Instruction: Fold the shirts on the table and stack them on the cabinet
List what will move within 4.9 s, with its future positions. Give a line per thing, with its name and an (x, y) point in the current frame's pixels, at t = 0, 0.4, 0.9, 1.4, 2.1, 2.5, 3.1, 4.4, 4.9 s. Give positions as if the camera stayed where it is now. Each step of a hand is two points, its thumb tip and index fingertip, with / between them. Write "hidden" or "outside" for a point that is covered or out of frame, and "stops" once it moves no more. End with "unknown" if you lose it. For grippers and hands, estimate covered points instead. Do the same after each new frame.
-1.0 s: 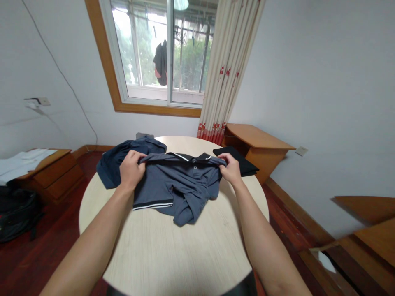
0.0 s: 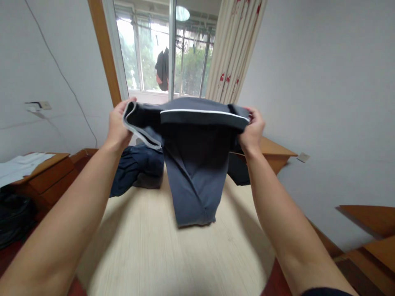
gray polo shirt with black collar: (194, 152) (193, 165) (192, 168) (194, 163) (197, 185) (200, 180) (200, 182) (197, 224) (197, 215)
left hand: (140, 113)/(135, 103) (181, 177)/(183, 168) (164, 192)/(168, 187) (165, 182)/(170, 182) (173, 208)/(169, 210) (185, 201)/(186, 190) (178, 211)/(181, 195) (186, 214)/(185, 215) (178, 176)/(174, 172)
right hand: (234, 122)/(239, 111) (201, 170)/(200, 165) (214, 193)/(210, 183) (233, 171)/(229, 168) (238, 170)/(235, 167) (190, 192)/(190, 181) (224, 189)/(224, 184) (215, 221)/(220, 220) (222, 164)/(225, 164)

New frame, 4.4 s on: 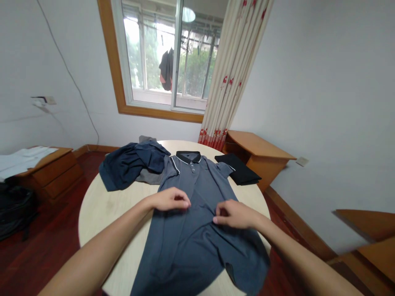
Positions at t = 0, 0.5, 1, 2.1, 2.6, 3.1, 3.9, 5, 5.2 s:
gray polo shirt with black collar: (197, 218) (197, 210) (198, 207) (196, 201) (193, 202) (191, 198) (192, 213) (194, 208) (195, 208)
left hand: (187, 207)/(186, 209) (180, 173)/(176, 169) (166, 159)/(166, 159) (157, 151)/(155, 150) (180, 160)/(178, 156) (184, 162)/(179, 156) (179, 186)/(178, 177) (167, 282)/(165, 264) (172, 273)/(162, 270)
right hand: (214, 216)/(218, 215) (222, 163)/(225, 164) (235, 155)/(237, 154) (229, 158)/(228, 158) (205, 163)/(206, 159) (200, 161)/(203, 157) (205, 180)/(206, 174) (230, 240)/(225, 228) (230, 275)/(225, 259)

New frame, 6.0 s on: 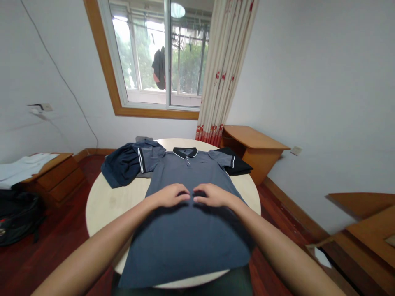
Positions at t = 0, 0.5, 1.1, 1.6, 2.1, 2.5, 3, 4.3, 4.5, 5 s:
left hand: (190, 201)/(190, 198) (180, 184)/(176, 175) (179, 186)/(175, 177) (180, 197)/(174, 181) (186, 188)/(187, 178) (185, 194)/(186, 183) stops
right hand: (195, 203)/(192, 195) (209, 175)/(212, 170) (218, 178)/(219, 173) (188, 174)/(188, 168) (189, 176)/(189, 171) (184, 181)/(181, 176) (186, 180)/(183, 176) (199, 173)/(198, 171) (204, 171)/(204, 169) (202, 171)/(203, 167)

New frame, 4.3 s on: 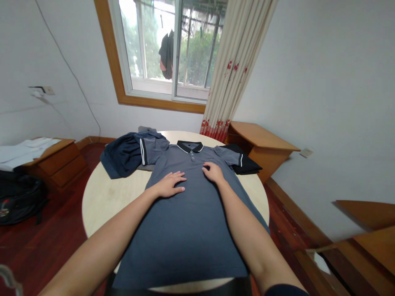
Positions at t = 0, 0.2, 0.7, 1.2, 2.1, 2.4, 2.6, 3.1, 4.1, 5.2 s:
left hand: (185, 190)/(187, 180) (184, 190)/(187, 181) (184, 190)/(186, 181) (184, 190)/(187, 181) (182, 184)/(184, 179) (181, 180)/(181, 178) (180, 180)/(180, 178) (180, 179)/(179, 178) (151, 155)/(147, 152) (170, 153)/(168, 153)
right hand: (203, 169)/(202, 166) (209, 167)/(209, 165) (207, 167)/(208, 163) (203, 169)/(204, 165) (190, 180)/(186, 177) (188, 181)/(185, 178) (189, 176)/(186, 174) (214, 167)/(217, 165) (204, 167)/(208, 162) (205, 167)/(207, 163)

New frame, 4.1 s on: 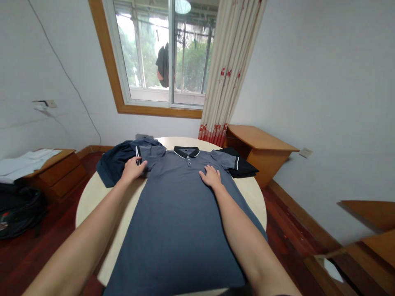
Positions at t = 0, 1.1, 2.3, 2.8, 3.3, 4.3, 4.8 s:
gray polo shirt with black collar: (185, 214) (183, 211) (183, 206) (183, 206) (185, 208) stops
left hand: (146, 162)/(142, 159) (166, 159)/(164, 159) (163, 152)/(159, 152) (163, 148)/(160, 149) (176, 161)/(170, 156) (180, 164)/(174, 159) (178, 169)/(174, 163)

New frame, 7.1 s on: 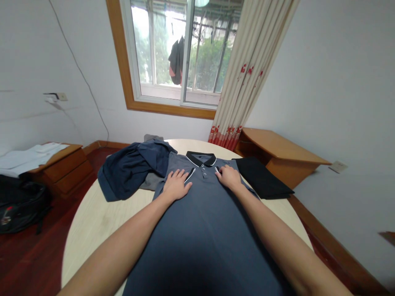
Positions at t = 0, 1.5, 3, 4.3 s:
gray polo shirt with black collar: (201, 222) (202, 228) (212, 248) (220, 231)
left hand: (191, 183)/(189, 174) (191, 183)/(188, 173) (164, 291)/(167, 270) (185, 166)/(182, 166)
right hand: (217, 172)/(220, 173) (212, 179)/(217, 172) (221, 200)/(220, 193) (195, 228)/(189, 225)

